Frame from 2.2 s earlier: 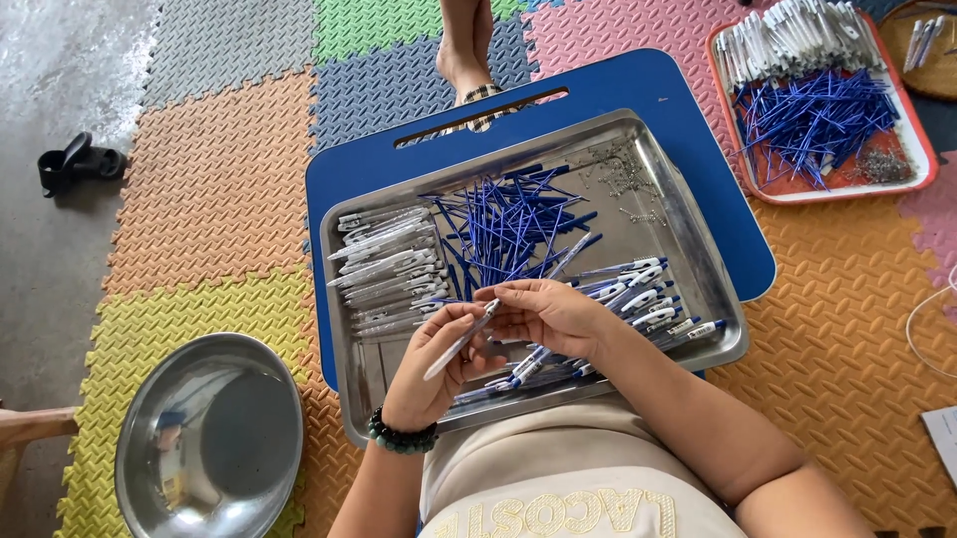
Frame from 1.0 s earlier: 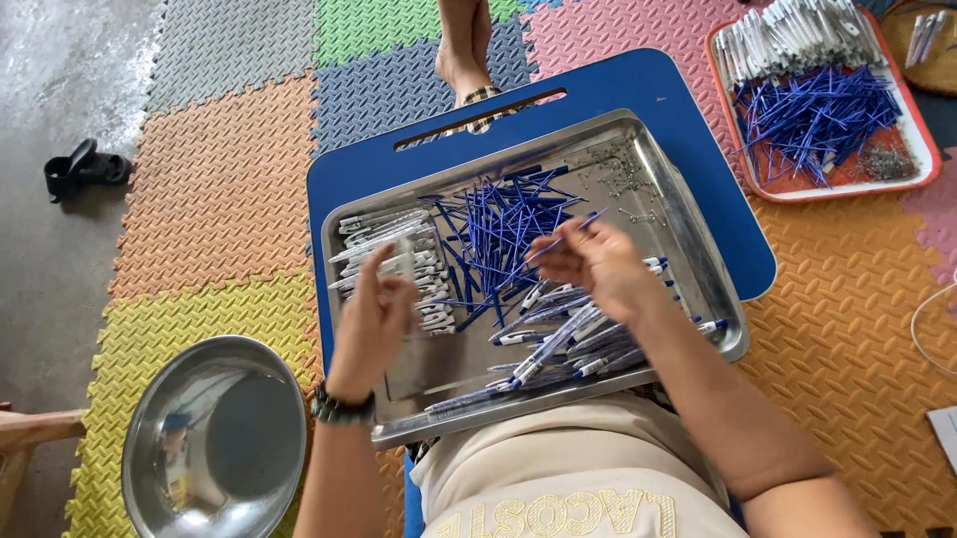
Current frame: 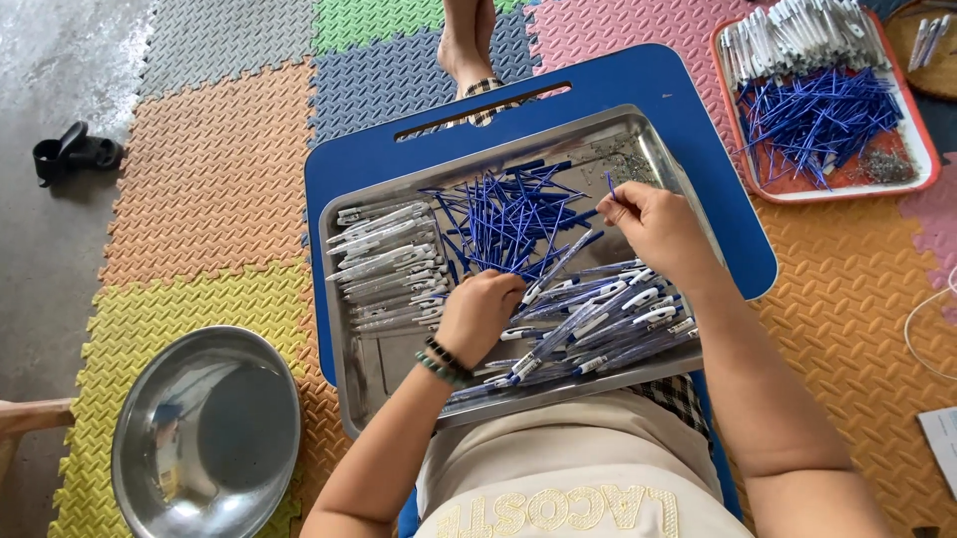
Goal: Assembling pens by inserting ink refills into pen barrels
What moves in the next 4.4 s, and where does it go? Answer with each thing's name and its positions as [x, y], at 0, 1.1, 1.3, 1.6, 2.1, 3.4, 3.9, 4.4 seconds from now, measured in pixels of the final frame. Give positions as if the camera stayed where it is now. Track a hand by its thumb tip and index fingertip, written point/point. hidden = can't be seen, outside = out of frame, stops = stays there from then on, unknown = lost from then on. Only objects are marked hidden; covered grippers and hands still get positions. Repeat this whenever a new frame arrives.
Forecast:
clear pen barrel with white clip: [555, 267] [486, 315] [503, 317] [502, 319] [474, 325] [472, 340] [469, 358] [457, 340]
blue ink refill: [613, 191] [563, 248] [545, 271] [550, 291] [552, 301] [544, 243] [584, 197] hidden
left hand: [519, 292]/[525, 290] [461, 283]/[471, 259] [478, 286]/[490, 260] [479, 285]/[493, 262] [482, 286]/[493, 262] [489, 296]/[502, 279] [495, 313]/[509, 299] [467, 289]/[481, 278]
right hand: [601, 201]/[603, 217] [533, 268]/[539, 259] [517, 288]/[523, 277] [511, 308]/[519, 295] [509, 315]/[518, 304] [505, 263]/[499, 273] [544, 199]/[538, 214] [515, 240]/[506, 233]

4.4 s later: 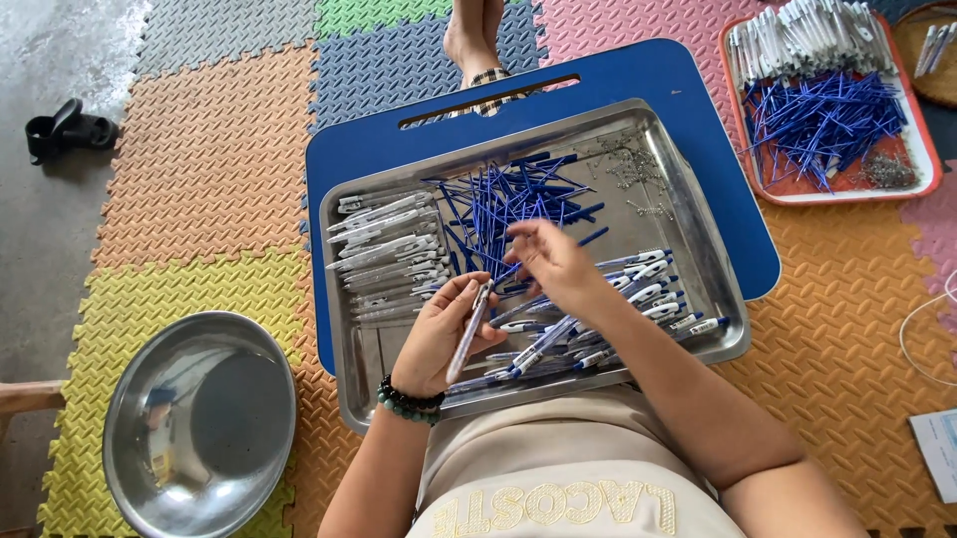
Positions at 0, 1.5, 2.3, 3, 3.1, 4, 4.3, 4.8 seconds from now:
clear pen barrel with white clip: [468, 332] [392, 249] hidden hidden hidden hidden hidden hidden
clear pen barrel with white clip: [472, 384] [472, 384] [469, 338] [499, 318] [499, 317] [498, 314] [495, 314] [507, 326]
blue ink refill: [505, 275] [683, 151] [622, 195] [565, 281] [558, 287] [544, 323] [572, 268] [518, 246]
left hand: [468, 285]/[482, 274] [455, 276]/[453, 259] [471, 353]/[480, 328] [497, 314]/[494, 271] [497, 315]/[494, 272] [494, 314]/[484, 274] [490, 306]/[490, 270] [502, 323]/[504, 289]
right hand: [518, 237]/[508, 229] [658, 149]/[658, 144] [611, 209]/[597, 213] [512, 303]/[517, 293] [509, 303]/[514, 294] [500, 304]/[505, 305] [522, 272]/[534, 268] [504, 261]/[510, 271]

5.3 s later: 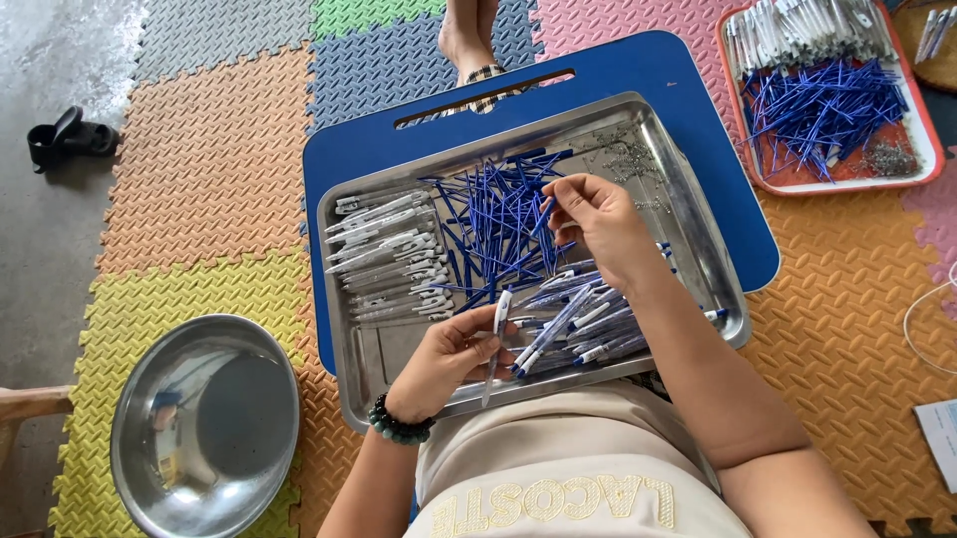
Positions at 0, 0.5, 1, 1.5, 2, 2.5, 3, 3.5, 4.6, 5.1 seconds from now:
clear pen barrel with white clip: [495, 347] [496, 345] [489, 354] [403, 333] [392, 345] stops
clear pen barrel with white clip: [531, 321] [531, 321] [531, 321] [531, 321] [531, 321] [529, 319] [495, 327] [497, 332] [495, 326] [495, 341]
blue ink refill: hidden [513, 274] [521, 278] [672, 167] [692, 161] [702, 162] [532, 276] [548, 288] [538, 288] hidden
left hand: [494, 340]/[503, 308] [495, 337]/[500, 304] [493, 343]/[497, 303] [405, 338]/[415, 326] [527, 362]/[525, 344] [499, 335]/[500, 314] [460, 296]/[469, 272] [475, 301]/[482, 272] [474, 300]/[477, 270] [490, 313]/[499, 292]
right hand: [558, 181]/[546, 191] [525, 243]/[510, 251] [539, 241]/[522, 246] [667, 164]/[665, 165] [684, 159]/[679, 162] [710, 161]/[692, 163] [519, 283]/[519, 277] [502, 314]/[503, 306] [499, 308]/[506, 289] [502, 277]/[501, 281]

